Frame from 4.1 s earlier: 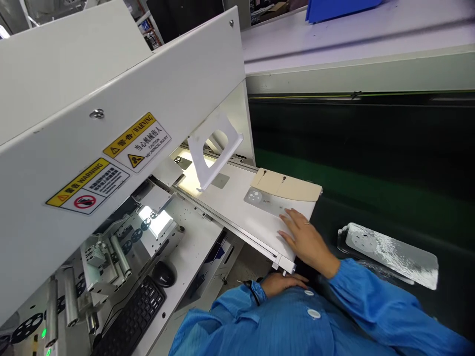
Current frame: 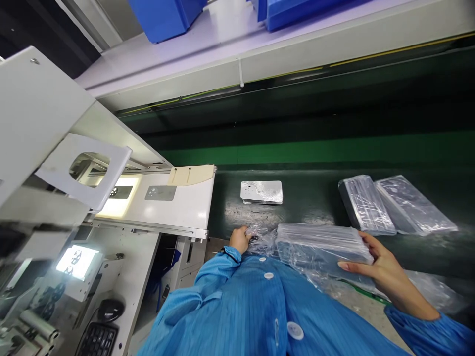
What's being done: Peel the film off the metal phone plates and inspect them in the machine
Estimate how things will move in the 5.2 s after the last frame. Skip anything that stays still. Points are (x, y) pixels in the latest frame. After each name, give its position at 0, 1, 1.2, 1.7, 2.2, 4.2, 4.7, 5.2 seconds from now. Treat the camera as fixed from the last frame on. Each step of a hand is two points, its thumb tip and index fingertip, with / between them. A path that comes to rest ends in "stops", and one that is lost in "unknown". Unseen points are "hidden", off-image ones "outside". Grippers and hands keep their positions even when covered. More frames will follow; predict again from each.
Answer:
thick stack of phone plates: (324, 249) (344, 253) (339, 254) (320, 247) (335, 267) (318, 204) stops
clear plastic wrap: (286, 247) (289, 249) (287, 244) (275, 230) (311, 221) hidden hidden hidden
left hand: (252, 233)/(250, 235) (240, 225)/(233, 237) (236, 220)/(228, 229) (240, 212)/(230, 199) (327, 266)/(328, 261) (286, 244)/(285, 232) (270, 253)/(270, 239) (251, 250)/(253, 239)
right hand: (339, 259)/(350, 233) (364, 262)/(374, 244) (361, 262)/(372, 249) (336, 252)/(343, 242) (337, 265)/(341, 254) unknown

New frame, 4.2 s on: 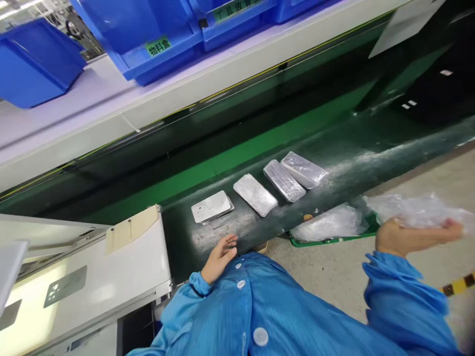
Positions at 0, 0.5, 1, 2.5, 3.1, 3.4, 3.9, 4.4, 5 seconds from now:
thick stack of phone plates: (255, 195) (255, 195) (255, 195) hidden hidden hidden (244, 197) (247, 196) (245, 200)
grey metal phone plate: hidden hidden hidden (71, 292) (66, 285) (35, 302) (52, 293) stops
left hand: (235, 248)/(236, 234) (232, 262)/(229, 248) (215, 270)/(214, 258) (147, 327)/(162, 309) (142, 325)/(155, 310) (141, 324)/(155, 308) (160, 308)/(172, 297) (181, 292)/(190, 284) (192, 285)/(199, 278)

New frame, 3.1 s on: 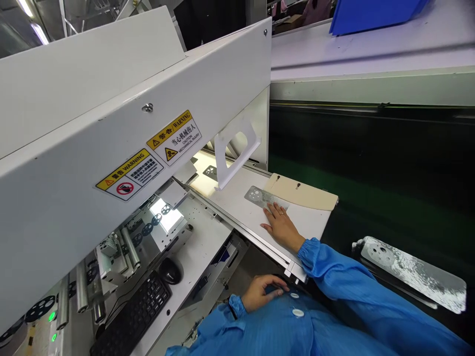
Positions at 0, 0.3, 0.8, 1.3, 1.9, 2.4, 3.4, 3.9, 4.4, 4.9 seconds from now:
grey metal phone plate: (266, 200) (258, 195) (282, 206) stops
small bunch of phone plates: hidden hidden hidden hidden outside (432, 344) (384, 305) (390, 308) (402, 311) (410, 318)
left hand: (286, 292)/(288, 288) (286, 291)/(288, 287) (312, 307)/(317, 308) (360, 340)/(362, 339) outside outside/(421, 326) (381, 311)/(381, 302) (380, 317)/(386, 297) (389, 325)/(384, 287) (393, 325)/(387, 297)
right hand: (261, 222)/(263, 209) (264, 225)/(264, 212) outside outside outside outside (412, 321)/(384, 303) (426, 328)/(394, 311) (443, 331)/(412, 316) (459, 335)/(432, 324)

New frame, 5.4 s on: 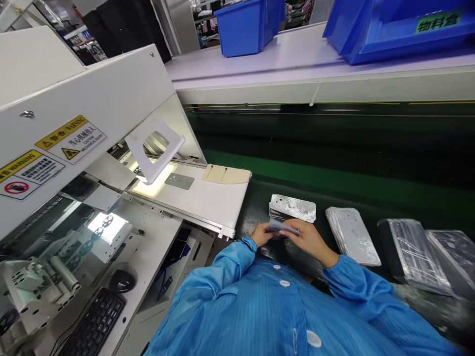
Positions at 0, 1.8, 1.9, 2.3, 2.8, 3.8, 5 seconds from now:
small bunch of phone plates: (284, 228) (288, 230) (288, 230) (284, 237) (291, 240) (244, 224) (188, 238)
left hand: (282, 236)/(281, 231) (289, 240)/(284, 237) (290, 242)/(285, 238) (290, 249)/(284, 246) (296, 253)/(290, 249) (256, 235)/(245, 206) (183, 232)/(192, 226)

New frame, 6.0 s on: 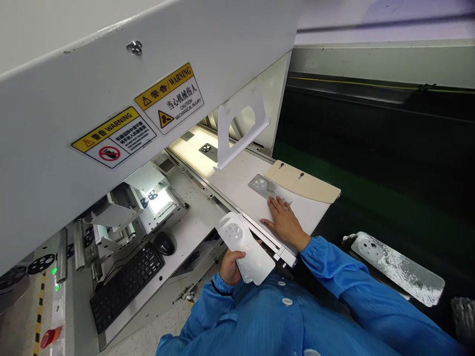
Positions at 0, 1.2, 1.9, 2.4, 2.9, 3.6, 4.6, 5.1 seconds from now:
small bunch of phone plates: (246, 247) (301, 231) (339, 247) (325, 247) (342, 262) (304, 279) (288, 279) (273, 283)
grey metal phone plate: (270, 191) (259, 196) stops
grey metal phone plate: hidden hidden hidden hidden hidden hidden (315, 269) (295, 216)
left hand: (245, 253)/(249, 234) (308, 242)/(305, 226) (339, 257)/(333, 245) (333, 252)/(327, 241) (323, 250)/(330, 242) (307, 284)/(320, 262) (293, 274)/(294, 260) (276, 284)/(280, 255)
right hand: (261, 218)/(265, 200) (335, 273)/(320, 268) (372, 289)/(362, 286) (412, 291)/(394, 279) (376, 292)/(364, 278) (330, 296)/(327, 293) (307, 273)/(309, 254) (293, 226)/(296, 213)

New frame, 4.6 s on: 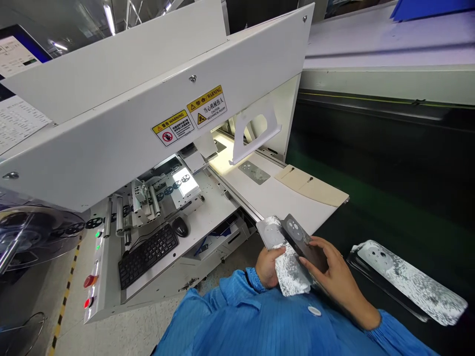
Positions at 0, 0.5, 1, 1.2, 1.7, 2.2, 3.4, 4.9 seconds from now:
small bunch of phone plates: (283, 255) (269, 258) (265, 257) (264, 257) (259, 257) (259, 257) (288, 248) (398, 271)
grey metal phone plate: (304, 243) (297, 209) (300, 209) (296, 205) (290, 199) (290, 197) (289, 192) (289, 192)
left hand: (287, 249)/(291, 243) (272, 257)/(279, 238) (268, 257)/(274, 238) (266, 256)/(271, 238) (262, 255)/(267, 237) (261, 255)/(265, 235) (296, 254)/(301, 243) (346, 318)/(332, 257)
right hand: (302, 257)/(308, 244) (297, 222)/(301, 211) (285, 229)/(288, 215) (282, 227)/(286, 212) (277, 220)/(283, 207) (278, 216)/(284, 204) (289, 282)/(297, 257) (420, 308)/(417, 284)

